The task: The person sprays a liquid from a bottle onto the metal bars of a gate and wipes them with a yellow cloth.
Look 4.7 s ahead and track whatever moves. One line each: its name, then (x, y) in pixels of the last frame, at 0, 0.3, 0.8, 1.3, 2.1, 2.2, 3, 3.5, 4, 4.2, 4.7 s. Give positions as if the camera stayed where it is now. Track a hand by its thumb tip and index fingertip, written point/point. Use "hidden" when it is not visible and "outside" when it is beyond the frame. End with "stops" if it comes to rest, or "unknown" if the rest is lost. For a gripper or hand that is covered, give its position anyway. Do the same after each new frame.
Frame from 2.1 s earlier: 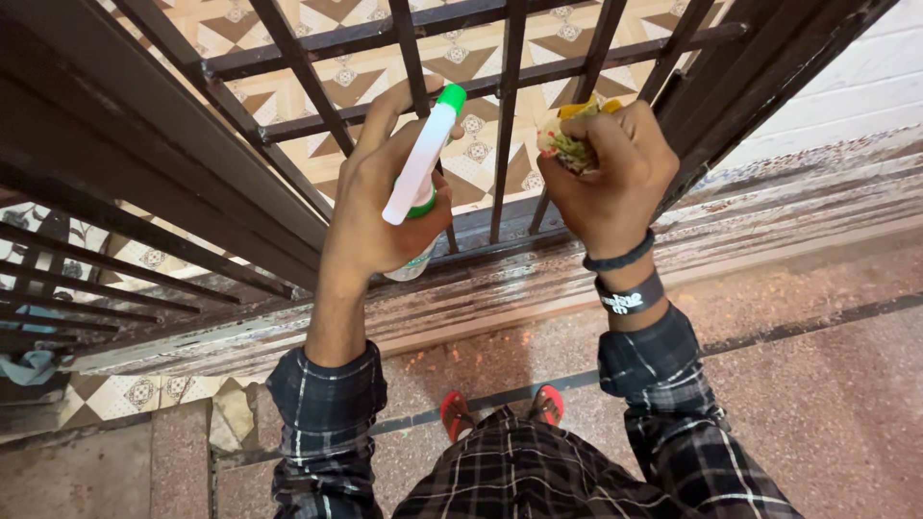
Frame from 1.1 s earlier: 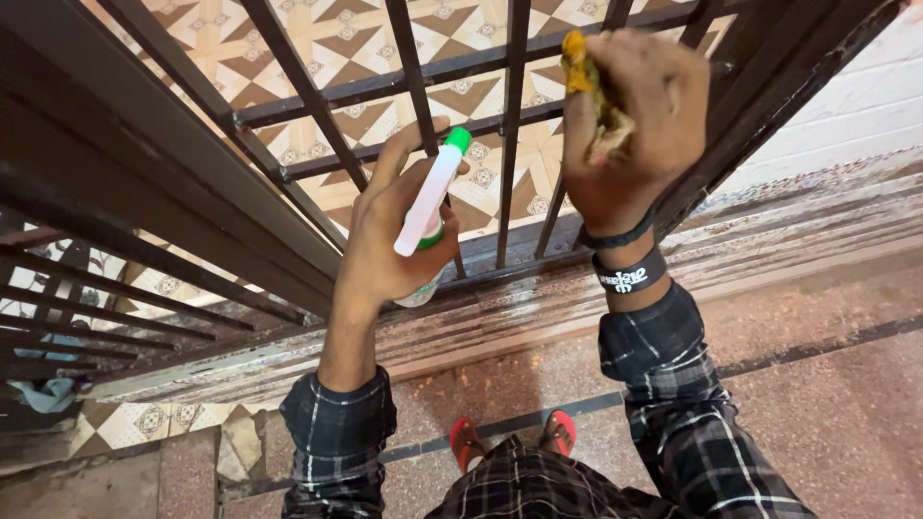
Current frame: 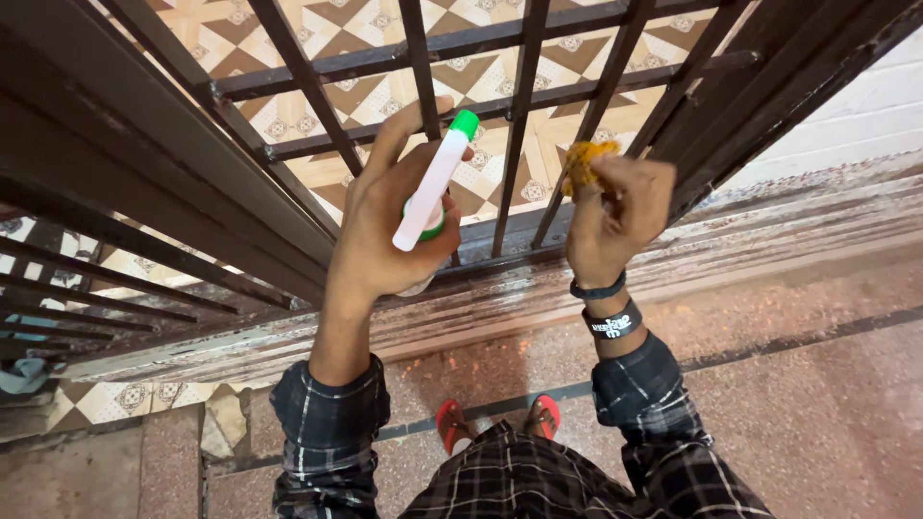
white spray bottle with green nozzle: (428, 211) (433, 213) (440, 214) (453, 227) (462, 229) (461, 225) (468, 229) (466, 230) (471, 228) stops
yellow patterned cloth: (587, 164) (608, 111) (595, 155) (578, 214) (559, 243) (562, 239) (521, 248) (531, 213) (529, 225) (523, 239) (514, 261)
left hand: (447, 217)/(466, 155) (447, 217)/(468, 155) (456, 210)/(472, 157) (468, 223)/(480, 158) (478, 223)/(480, 156) (480, 219)/(483, 153) (486, 226)/(476, 165) (485, 228)/(480, 162) (491, 232)/(481, 161) (490, 231)/(479, 161) (488, 222)/(475, 156)
right hand: (596, 173)/(599, 166) (617, 120)/(616, 90) (595, 165)/(598, 150) (574, 212)/(590, 199) (558, 241)/(567, 240) (554, 242)/(565, 239) (518, 250)/(517, 244) (536, 211)/(540, 207) (533, 230)/(534, 229) (527, 239)/(530, 233) (509, 259)/(517, 255)

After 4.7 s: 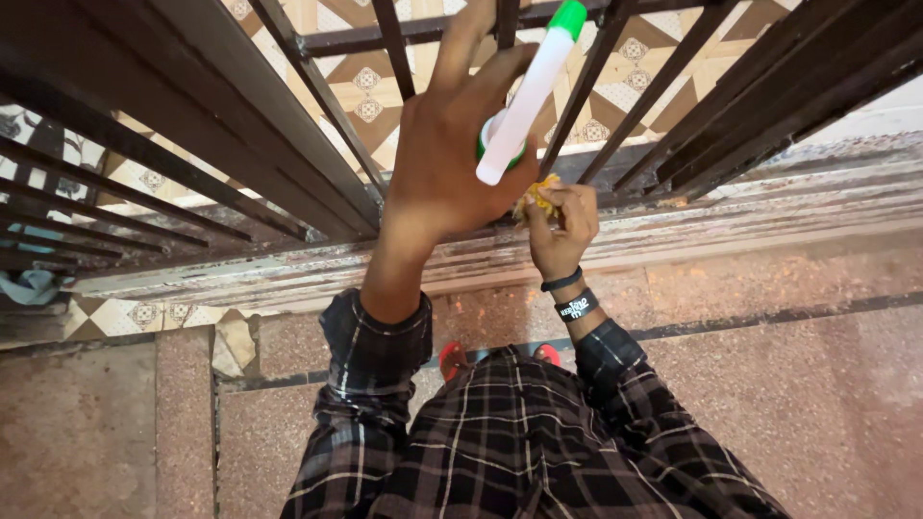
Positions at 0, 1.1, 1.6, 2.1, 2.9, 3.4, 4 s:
white spray bottle with green nozzle: (508, 138) (537, 233) (512, 262) (499, 299) (521, 282) (530, 242) (490, 296)
yellow patterned cloth: (538, 200) (564, 259) (556, 206) (527, 200) (546, 258) (561, 274) (551, 159)
left hand: (528, 141)/(526, 57) (547, 236)/(529, 210) (528, 261)/(517, 227) (513, 302)/(497, 261) (536, 290)/(522, 246) (544, 244)/(525, 227) (507, 294)/(486, 261)
right hand: (533, 198)/(543, 194) (550, 255)/(549, 243) (551, 211)/(563, 193) (514, 204)/(522, 199) (544, 262)/(543, 254) (558, 273)/(558, 261) (540, 164)/(566, 147)

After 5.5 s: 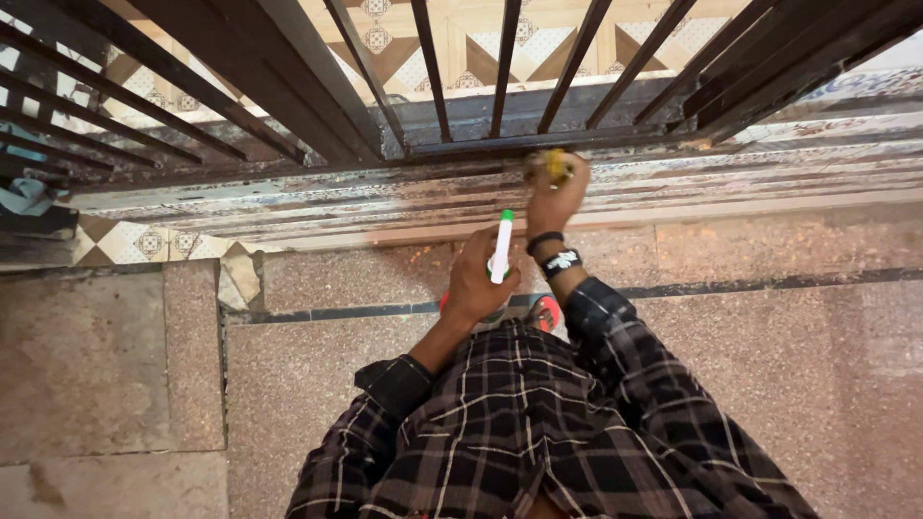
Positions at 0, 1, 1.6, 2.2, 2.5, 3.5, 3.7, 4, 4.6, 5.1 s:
white spray bottle with green nozzle: (499, 264) (494, 269) (496, 271) (490, 264) (487, 263) (480, 264) (482, 267) (479, 264) (482, 269) (474, 270)
yellow patterned cloth: (551, 167) (548, 146) (589, 91) (591, 80) (572, 112) (566, 117) (619, 31) (586, 76) (598, 49) (505, 111)
right hand: (539, 157)/(556, 158) (526, 148)/(546, 141) (581, 99)/(596, 102) (578, 83)/(594, 84) (563, 106)/(577, 108) (545, 112)/(571, 114) (593, 13)/(621, 30) (557, 68)/(589, 78) (585, 39)/(606, 40) (501, 114)/(510, 106)

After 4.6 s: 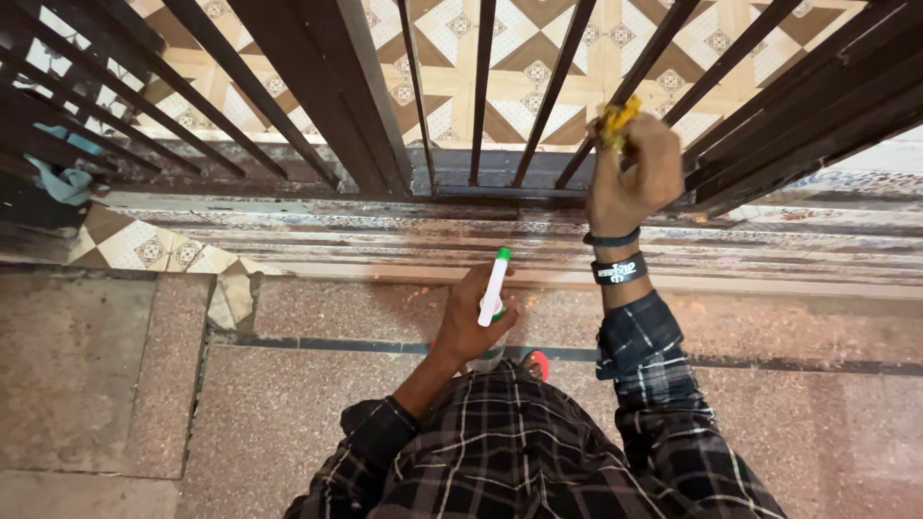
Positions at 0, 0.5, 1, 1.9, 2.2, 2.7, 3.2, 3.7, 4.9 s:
white spray bottle with green nozzle: (492, 306) (484, 305) (477, 304) (479, 297) (478, 297) (483, 285) (479, 286) (457, 260) (450, 267)
yellow patterned cloth: (617, 123) (529, 165) (542, 133) (567, 191) (626, 97) (541, 185) (623, 51) (523, 154) (561, 136)
left hand: (516, 309)/(510, 270) (508, 311)/(502, 271) (500, 308)/(492, 266) (506, 300)/(502, 260) (504, 301)/(502, 257) (508, 285)/(499, 245) (501, 285)/(490, 241) (482, 263)/(478, 221) (474, 271)/(470, 229)
right hand: (607, 114)/(625, 116) (525, 168)/(535, 161) (532, 130)/(542, 131) (566, 194)/(576, 187) (610, 101)/(632, 107) (540, 188)/(550, 182) (589, 61)/(625, 60) (526, 154)/(535, 155) (550, 125)/(562, 121)

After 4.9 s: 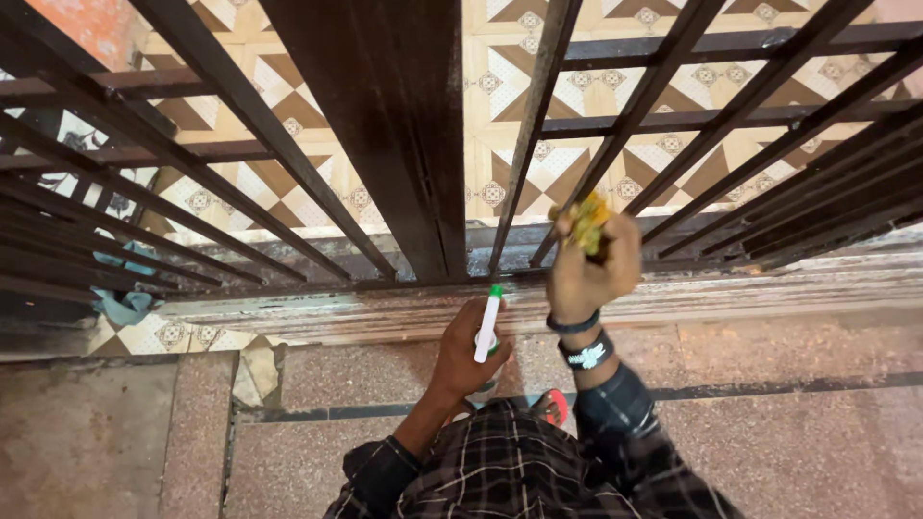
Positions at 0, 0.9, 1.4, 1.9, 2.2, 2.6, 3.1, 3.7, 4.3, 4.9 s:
yellow patterned cloth: (584, 222) (574, 212) (546, 255) (552, 236) (536, 256) (524, 201) (537, 190) (504, 195) (502, 203) (497, 220)
right hand: (573, 213)/(584, 208) (568, 209)/(571, 181) (543, 249)/(550, 231) (553, 236)/(553, 216) (542, 265)/(549, 241) (527, 204)/(537, 167) (544, 183)/(557, 153) (505, 208)/(519, 159) (514, 211)/(520, 168) (498, 225)/(511, 181)

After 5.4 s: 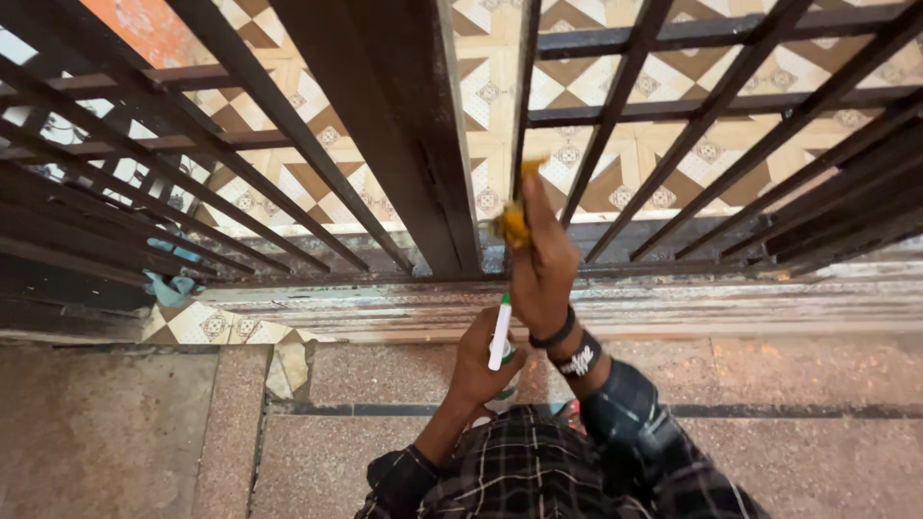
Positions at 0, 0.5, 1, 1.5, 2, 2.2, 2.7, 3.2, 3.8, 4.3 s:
yellow patterned cloth: (515, 218) (508, 217) (513, 258) (513, 258) (531, 263) (522, 267) (526, 274) (561, 278) (556, 271) (544, 270)
right hand: (519, 223)/(533, 172) (529, 227)/(526, 177) (523, 266)/(522, 243) (526, 277)/(514, 242) (533, 283)/(538, 252) (525, 287)/(530, 244) (528, 295)/(533, 254) (557, 299)/(561, 257) (562, 289)/(569, 246) (556, 294)/(557, 248)

